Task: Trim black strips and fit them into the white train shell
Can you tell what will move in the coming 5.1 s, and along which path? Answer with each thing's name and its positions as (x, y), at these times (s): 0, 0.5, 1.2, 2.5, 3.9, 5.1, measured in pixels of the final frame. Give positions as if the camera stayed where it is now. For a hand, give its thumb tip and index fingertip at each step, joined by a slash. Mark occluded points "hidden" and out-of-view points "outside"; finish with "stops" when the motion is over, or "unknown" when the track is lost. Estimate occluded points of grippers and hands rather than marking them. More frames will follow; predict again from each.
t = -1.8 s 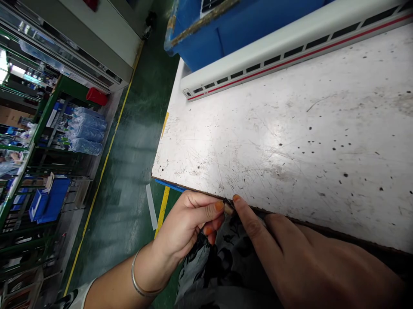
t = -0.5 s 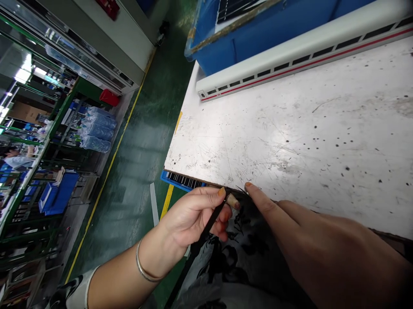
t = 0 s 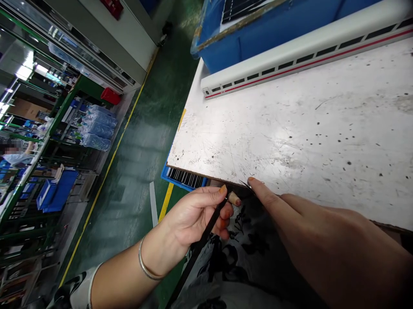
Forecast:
thin black strip: (198, 247) (202, 243) (206, 234) (196, 238) (193, 229) (194, 226)
left hand: (230, 190)/(236, 202) (230, 186)/(235, 200) (234, 185)/(235, 198) (237, 187)/(243, 199) (235, 186)/(219, 202) (234, 185)/(217, 203)

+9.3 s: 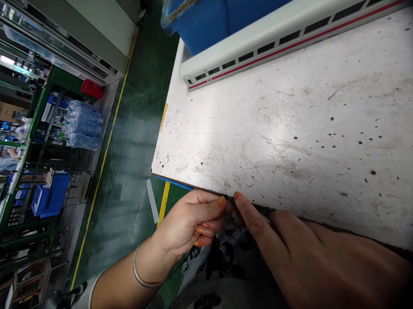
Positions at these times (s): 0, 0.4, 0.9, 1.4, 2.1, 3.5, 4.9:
left hand: (228, 202)/(215, 219) (228, 200)/(214, 219) (228, 201)/(215, 220) (228, 201)/(218, 221) (204, 218)/(227, 255) unknown
right hand: (245, 244)/(244, 193) (245, 250)/(241, 195) (243, 251)/(242, 195) (249, 241)/(246, 196) (277, 257)/(244, 198) unknown

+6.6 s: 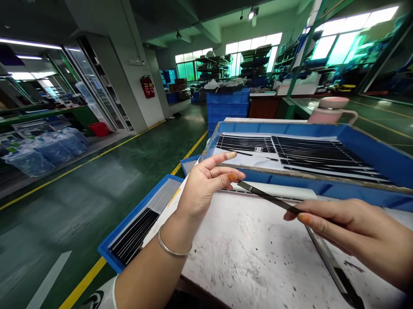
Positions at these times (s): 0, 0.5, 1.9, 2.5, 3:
thin black strip: (289, 208) (287, 211) (176, 298) (218, 287) (214, 296)
metal utility knife: (332, 264) (332, 264) (332, 264) outside outside
left hand: (240, 172)/(236, 154) (243, 176)/(239, 156) (229, 207)/(231, 207) (221, 295)/outside (211, 304)/outside
right hand: (296, 220)/(288, 224) (294, 223)/(285, 227) (314, 215)/(328, 221) outside/(315, 272) outside

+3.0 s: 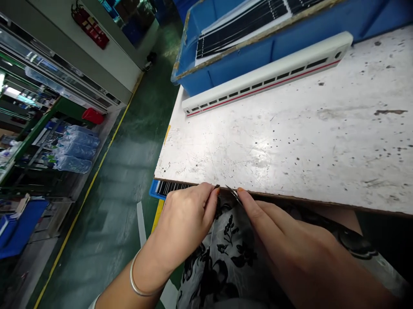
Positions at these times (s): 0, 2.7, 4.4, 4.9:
white train shell with red stripe: (266, 78) (266, 78) (266, 78) (240, 88)
thin black strip: (216, 187) (217, 188) (262, 154) (255, 5)
metal utility knife: (235, 194) (227, 191) hidden (328, 99)
left hand: (214, 192)/(208, 206) (215, 195)/(210, 209) (185, 69)/(187, 60) (183, 88)/(180, 77)
right hand: (271, 236)/(240, 190) (254, 230)/(230, 193) unknown

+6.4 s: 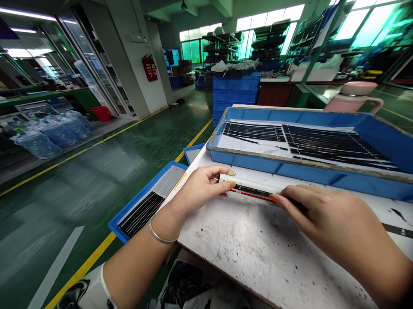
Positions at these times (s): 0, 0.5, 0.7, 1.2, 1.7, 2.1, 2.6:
white train shell with red stripe: (263, 190) (285, 169) (299, 155) (282, 162) stops
thin black strip: (261, 193) (301, 169) (335, 151) (331, 163) (335, 159) (345, 162) (342, 161)
left hand: (238, 184)/(237, 176) (226, 164)/(223, 156) (248, 151)/(238, 143) (253, 156)/(244, 147) (243, 153)/(235, 143) (248, 151)/(243, 144) (244, 152)/(235, 144)
right hand: (277, 198)/(280, 203) (338, 191)/(330, 199) (321, 174)/(302, 181) outside/(391, 156) outside outside outside

